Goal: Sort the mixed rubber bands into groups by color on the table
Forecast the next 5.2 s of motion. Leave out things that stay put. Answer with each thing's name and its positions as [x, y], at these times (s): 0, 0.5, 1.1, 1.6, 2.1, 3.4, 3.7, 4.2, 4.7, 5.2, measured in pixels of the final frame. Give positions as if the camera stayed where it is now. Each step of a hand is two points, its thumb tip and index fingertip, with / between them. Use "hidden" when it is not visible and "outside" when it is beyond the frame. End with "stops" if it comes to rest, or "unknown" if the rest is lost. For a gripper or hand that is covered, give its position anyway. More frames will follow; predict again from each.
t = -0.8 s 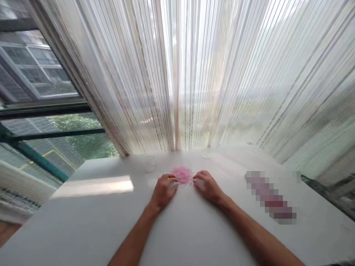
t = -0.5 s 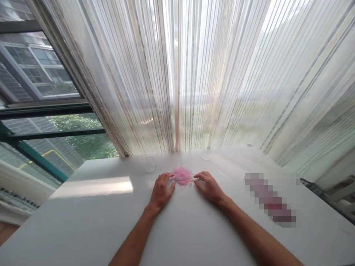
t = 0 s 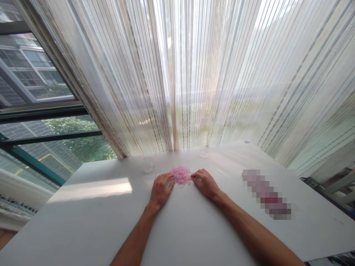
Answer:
left hand: [173, 180]/[174, 176] [173, 184]/[175, 181] [179, 179]/[181, 173] [176, 179]/[177, 176] [173, 175]/[175, 174] [179, 182]/[183, 181] [172, 172]/[173, 168] [180, 163]/[183, 163] [179, 172]/[181, 169] [179, 169]/[178, 169]

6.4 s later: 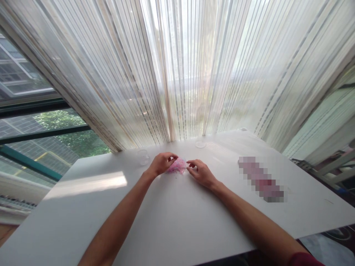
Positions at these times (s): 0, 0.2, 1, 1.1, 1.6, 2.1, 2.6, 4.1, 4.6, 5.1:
left hand: [176, 159]/[179, 159] [183, 163]/[183, 163] [178, 183]/[179, 182] [178, 184]/[179, 183] [176, 184]/[177, 184] [175, 184]/[177, 184] [175, 185]/[177, 185] [178, 185]/[178, 184] stops
right hand: [188, 168]/[185, 164] [188, 165]/[187, 161] [180, 182]/[181, 183] [180, 183]/[181, 183] [182, 183]/[182, 184] stops

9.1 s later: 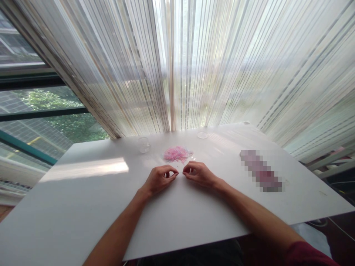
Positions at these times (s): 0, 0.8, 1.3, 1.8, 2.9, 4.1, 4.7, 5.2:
small blue rubber band: [180, 173] [172, 171] [158, 176] [156, 176] [154, 175] [154, 175] hidden hidden
left hand: [176, 175]/[178, 175] [169, 172]/[170, 172] [154, 176]/[155, 177] [153, 177]/[154, 176] [152, 176]/[152, 176] [153, 166]/[153, 167] [161, 156]/[160, 157] [159, 156]/[159, 157]
right hand: [185, 174]/[184, 175] [184, 174]/[183, 175] [184, 173]/[184, 174] [184, 172]/[185, 174] [184, 172]/[185, 174] [191, 164]/[188, 165] stops

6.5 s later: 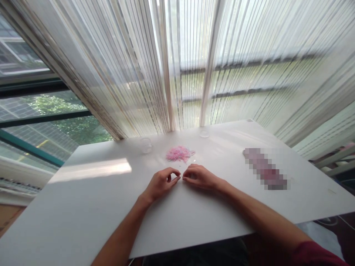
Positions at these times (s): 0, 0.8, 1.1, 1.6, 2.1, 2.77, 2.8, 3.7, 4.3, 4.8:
small light blue rubber band: [181, 177] [181, 176] [181, 176] [181, 177] [171, 176] [157, 177] [157, 177] [159, 177] [157, 175] [157, 174]
left hand: [178, 178]/[180, 177] [178, 179]/[179, 178] [177, 179]/[178, 178] [177, 179]/[177, 179] [168, 176]/[169, 177] [154, 175]/[154, 175] [155, 175]/[154, 175] [156, 176]/[157, 177] [156, 174]/[156, 174] [155, 173]/[155, 173]

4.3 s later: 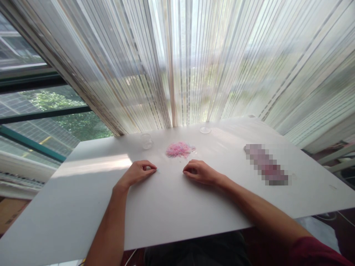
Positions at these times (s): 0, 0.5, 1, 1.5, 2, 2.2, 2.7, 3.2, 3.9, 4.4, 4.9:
small light blue rubber band: [158, 171] [157, 169] [167, 171] [176, 175] [177, 175] [177, 175] [177, 175] [177, 176] [162, 167] [154, 170] [155, 171]
left hand: [157, 170]/[156, 170] [156, 169]/[155, 169] [165, 171]/[165, 171] [174, 176]/[174, 176] [174, 176]/[175, 177] [173, 176]/[174, 177] [174, 176]/[175, 177] [173, 177]/[174, 178] [161, 167]/[160, 168] [151, 171]/[150, 172] [152, 172]/[151, 173]

